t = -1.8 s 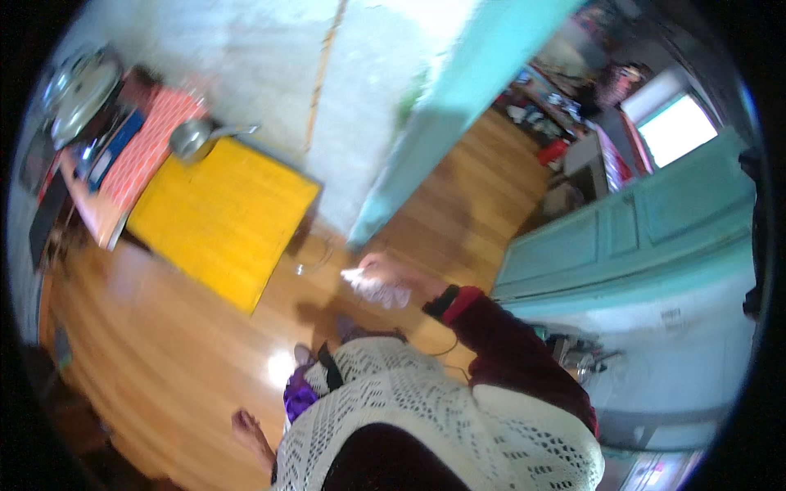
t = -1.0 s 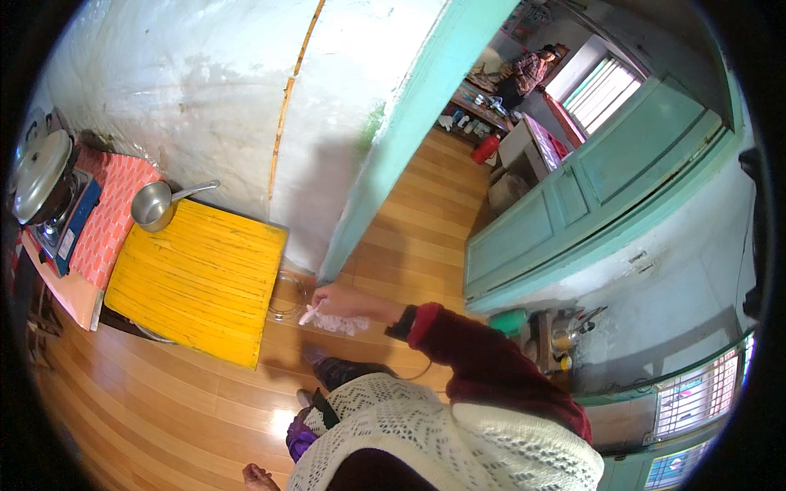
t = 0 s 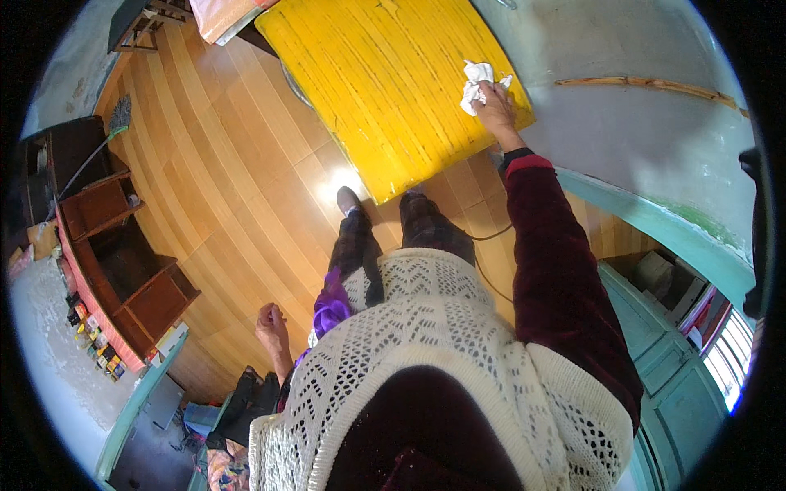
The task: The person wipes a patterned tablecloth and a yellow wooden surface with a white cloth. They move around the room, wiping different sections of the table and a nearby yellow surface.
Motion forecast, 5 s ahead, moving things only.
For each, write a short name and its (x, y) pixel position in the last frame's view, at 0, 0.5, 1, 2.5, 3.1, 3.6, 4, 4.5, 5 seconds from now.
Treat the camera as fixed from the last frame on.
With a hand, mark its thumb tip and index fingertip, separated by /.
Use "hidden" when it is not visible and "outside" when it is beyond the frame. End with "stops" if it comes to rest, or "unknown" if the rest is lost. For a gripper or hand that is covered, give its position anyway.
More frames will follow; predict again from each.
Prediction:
white cloth: (480, 83) (381, 160) (433, 129) hidden (708, 267) (699, 242) (576, 185) (438, 117) (372, 134)
left hand: (274, 306)/(274, 305) (242, 293)/(242, 291) (239, 296)/(240, 294) (287, 255)/(289, 254) (289, 275)/(290, 273) (288, 290)/(288, 286) (290, 307)/(290, 305) (256, 284)/(258, 282) (261, 278)/(263, 276)
right hand: (475, 103)/(480, 86) (381, 178)/(379, 165) (431, 135)/(433, 123) unknown

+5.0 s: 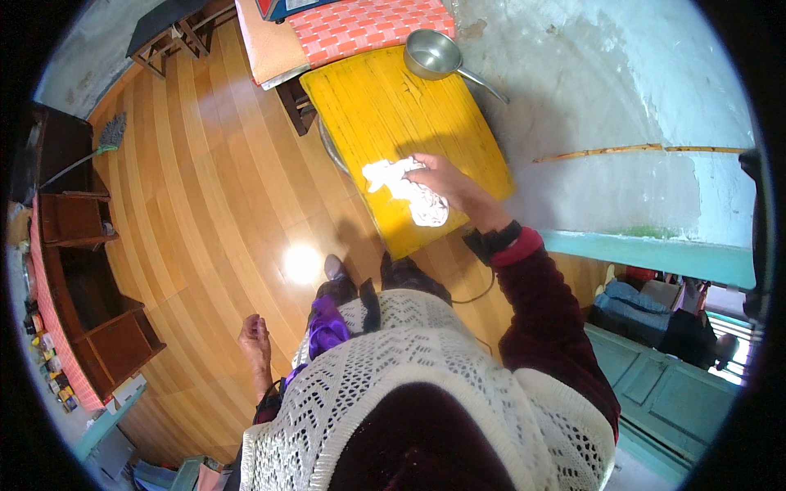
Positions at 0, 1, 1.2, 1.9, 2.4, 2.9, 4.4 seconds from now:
white cloth: (409, 188) (477, 95) (475, 99) (454, 115) (458, 121) (457, 116) (397, 198)
long-handled steel ladle: (434, 55) (427, 55) (427, 56) (402, 73) (405, 76) (399, 74) (398, 72)
left hand: (260, 320)/(260, 319) (301, 354)/(298, 354) (302, 356)/(298, 357) (294, 345)/(291, 345) (297, 343)/(292, 343) (279, 343)/(275, 342) (286, 381)/(283, 380)
right hand: (409, 175)/(402, 173) (477, 83)/(476, 81) (474, 85)/(474, 83) (454, 102)/(454, 100) (456, 110)/(456, 101) (465, 109)/(464, 95) (397, 207)/(395, 192)

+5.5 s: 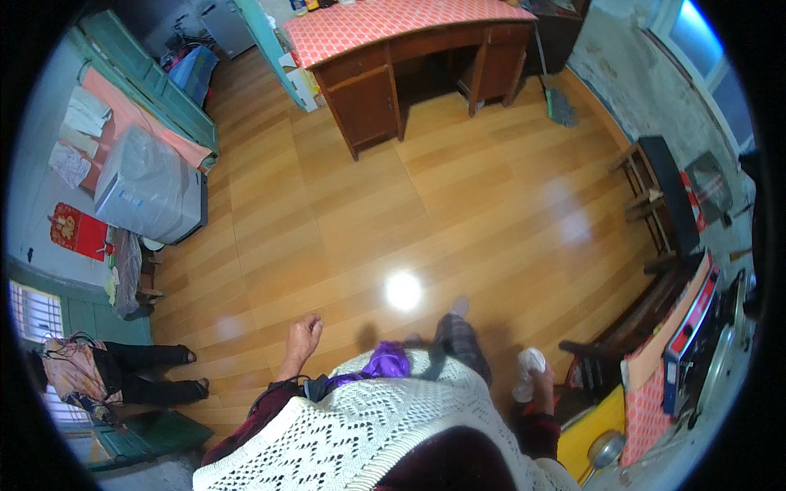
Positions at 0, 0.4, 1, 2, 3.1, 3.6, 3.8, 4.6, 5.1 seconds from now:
white cloth: (528, 368) (560, 253) (447, 51) (343, 35) (340, 48) (351, 33) (344, 46) (331, 54) (411, 24)
left hand: (321, 323)/(318, 320) (326, 266)/(324, 267) (312, 203)/(308, 202) (329, 147)/(326, 154) (334, 161)/(331, 168) (330, 160)/(328, 166) (330, 150)/(327, 157) (325, 161)/(321, 168) (318, 168)/(315, 173)
right hand: (530, 371)/(536, 359) (563, 254)/(565, 242) (449, 47)/(447, 44) (348, 36)/(343, 37) (349, 43)/(341, 43) (357, 33)/(353, 30) (354, 43)/(346, 42) (339, 55)/(331, 54) (409, 33)/(412, 27)

